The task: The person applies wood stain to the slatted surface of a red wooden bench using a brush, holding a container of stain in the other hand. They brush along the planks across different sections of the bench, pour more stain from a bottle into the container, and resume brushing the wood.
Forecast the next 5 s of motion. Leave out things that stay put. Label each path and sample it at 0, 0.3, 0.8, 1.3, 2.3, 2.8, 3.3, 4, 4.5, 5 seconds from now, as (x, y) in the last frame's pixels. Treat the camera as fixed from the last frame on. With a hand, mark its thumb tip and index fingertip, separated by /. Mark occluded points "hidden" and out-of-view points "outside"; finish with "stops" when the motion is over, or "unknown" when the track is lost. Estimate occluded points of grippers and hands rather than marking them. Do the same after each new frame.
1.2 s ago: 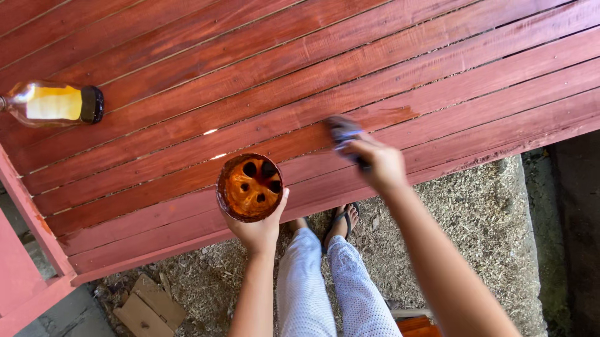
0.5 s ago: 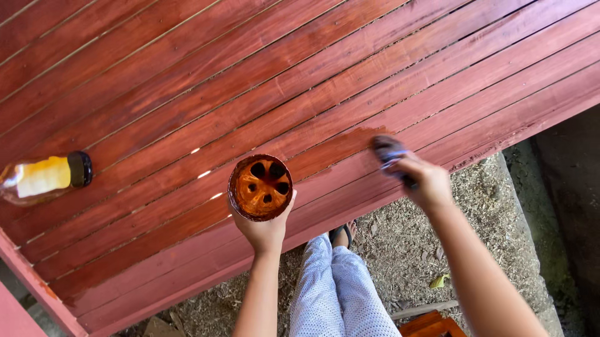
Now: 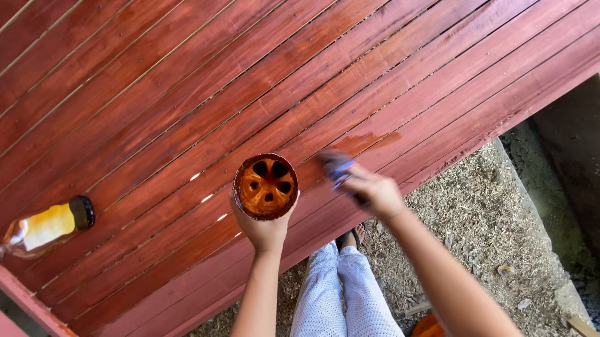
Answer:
paintbrush with black handle and blue wrap: (340, 173) (338, 162) (430, 117) (384, 134) (369, 167) (451, 95) (448, 101) (496, 73) (397, 134) (395, 101)
cut plastic bottle-bottom stain container: (266, 187) (265, 178) (275, 171) (309, 153) (338, 130) (352, 121) (356, 108) (368, 75) (358, 64) (337, 55)
left hand: (296, 193)/(245, 180) (297, 187)/(245, 171) (308, 179)/(253, 162) (344, 161)/(294, 145) (373, 134)/(323, 120) (386, 126)/(338, 112) (389, 116)/(342, 98) (400, 90)/(355, 64) (391, 79)/(349, 55) (373, 69)/(326, 47)
right hand: (351, 194)/(339, 185) (342, 183)/(331, 173) (430, 140)/(423, 128) (388, 153)/(382, 143) (376, 183)/(369, 175) (448, 116)/(445, 102) (441, 108)/(450, 102) (496, 83)/(502, 73) (405, 148)/(399, 137) (390, 124)/(389, 100)

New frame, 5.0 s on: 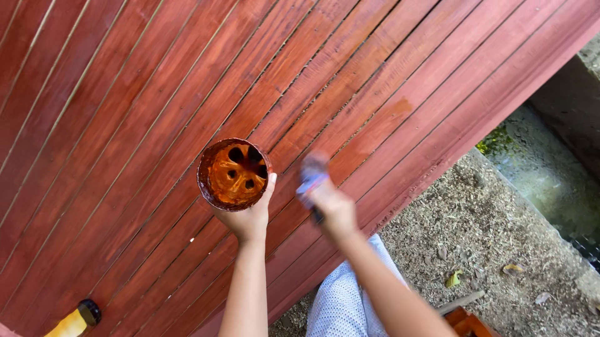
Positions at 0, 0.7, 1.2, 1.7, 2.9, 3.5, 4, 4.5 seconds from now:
paintbrush with black handle and blue wrap: (314, 183) (410, 100) (382, 144) (460, 78) outside (407, 122) (375, 154) (396, 143)
cut plastic bottle-bottom stain container: (233, 174) (258, 180) (313, 173) (361, 151) (360, 144) (342, 134) (331, 131) (331, 125)
left hand: (272, 176)/(223, 168) (294, 172)/(243, 176) (348, 163)/(303, 169) (380, 156)/(331, 148) (379, 155)/(330, 141) (366, 145)/(309, 132) (355, 142)/(299, 127) (357, 134)/(298, 121)
right hand: (315, 203)/(305, 187) (416, 103)/(418, 94) (388, 159)/(379, 150) (453, 89)/(459, 79) outside (419, 136)/(409, 132) (385, 170)/(376, 162) (398, 169)/(386, 161)

